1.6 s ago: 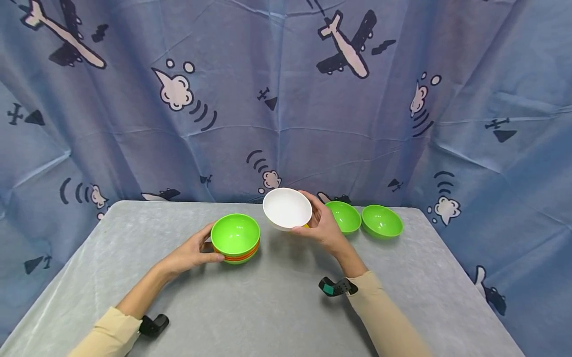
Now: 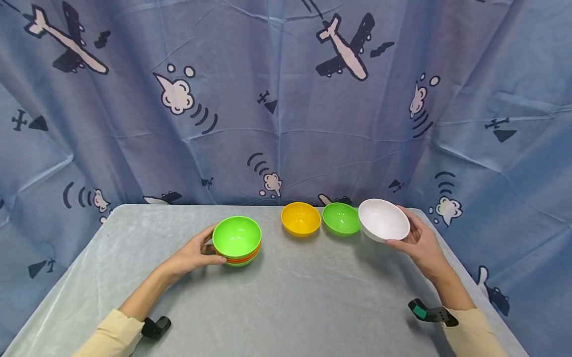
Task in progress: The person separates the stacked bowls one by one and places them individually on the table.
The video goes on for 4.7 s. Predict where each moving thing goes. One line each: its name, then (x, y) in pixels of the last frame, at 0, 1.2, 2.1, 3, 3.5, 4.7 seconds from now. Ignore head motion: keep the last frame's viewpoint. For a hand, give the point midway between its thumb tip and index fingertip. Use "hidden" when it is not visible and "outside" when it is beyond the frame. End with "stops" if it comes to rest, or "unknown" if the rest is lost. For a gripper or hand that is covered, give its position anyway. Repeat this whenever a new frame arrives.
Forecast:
white bowl: (383, 220) (434, 228) (427, 229) stops
right hand: (399, 224) (447, 231) (442, 231) (421, 210) (384, 215) (298, 227)

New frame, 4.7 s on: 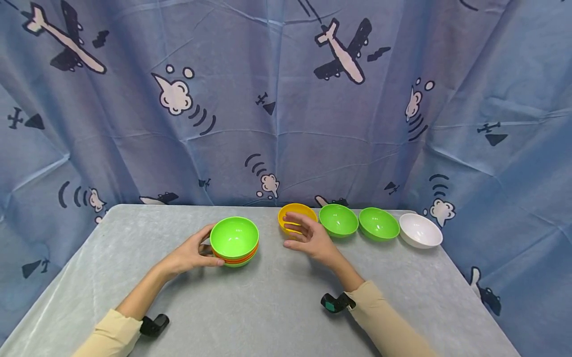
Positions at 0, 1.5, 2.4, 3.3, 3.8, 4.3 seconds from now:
green bowl: (234, 238) (234, 238) (254, 219) (299, 225) (311, 246) (309, 261)
right hand: (296, 228) (251, 235) (272, 218) (314, 225) (328, 244) (326, 260)

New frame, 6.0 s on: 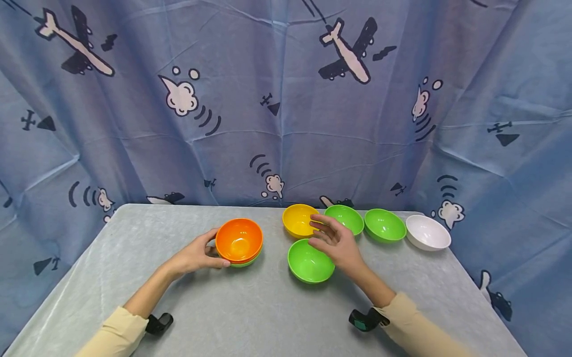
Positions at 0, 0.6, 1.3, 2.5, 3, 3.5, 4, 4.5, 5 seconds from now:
orange bowl: (240, 240) (240, 240) (240, 240) (239, 234) (245, 223) (261, 219) (280, 224) (310, 225) (332, 229)
right hand: (320, 228) (287, 237) (262, 241) (254, 234) (260, 223) (277, 217) (297, 223) (327, 224) (348, 228)

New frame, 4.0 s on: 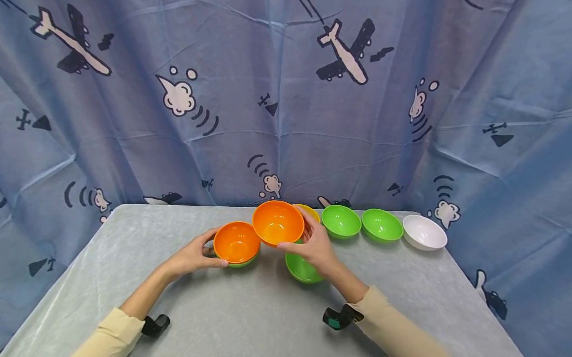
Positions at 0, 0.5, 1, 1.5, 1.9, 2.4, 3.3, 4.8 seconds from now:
orange bowl: (278, 224) (308, 225) (329, 229) (348, 237) (358, 249) (356, 261) stops
right hand: (295, 223) (324, 224) (345, 228) (364, 235) (373, 248) (370, 259) (381, 237) (280, 226)

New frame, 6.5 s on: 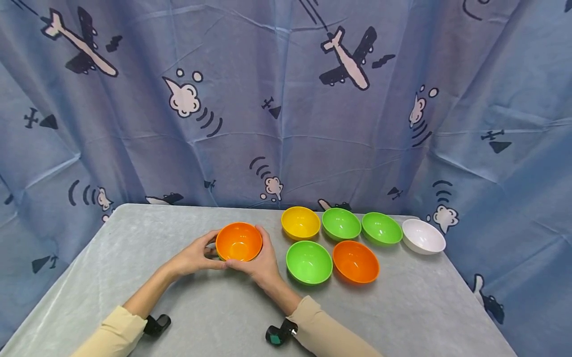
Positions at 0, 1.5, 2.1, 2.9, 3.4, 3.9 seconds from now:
orange bowl: (239, 243) (251, 231) (267, 237) (314, 238) (349, 243) (376, 245)
right hand: (252, 240) (264, 229) (281, 234) (327, 235) (362, 239) (389, 242)

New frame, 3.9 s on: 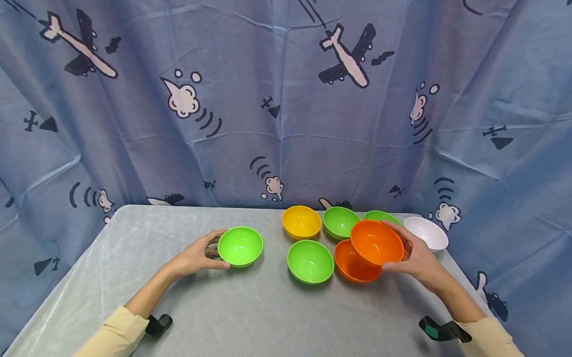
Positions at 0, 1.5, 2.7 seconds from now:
orange bowl: (377, 244) (409, 267) (408, 267)
right hand: (390, 240) (419, 263) (417, 262)

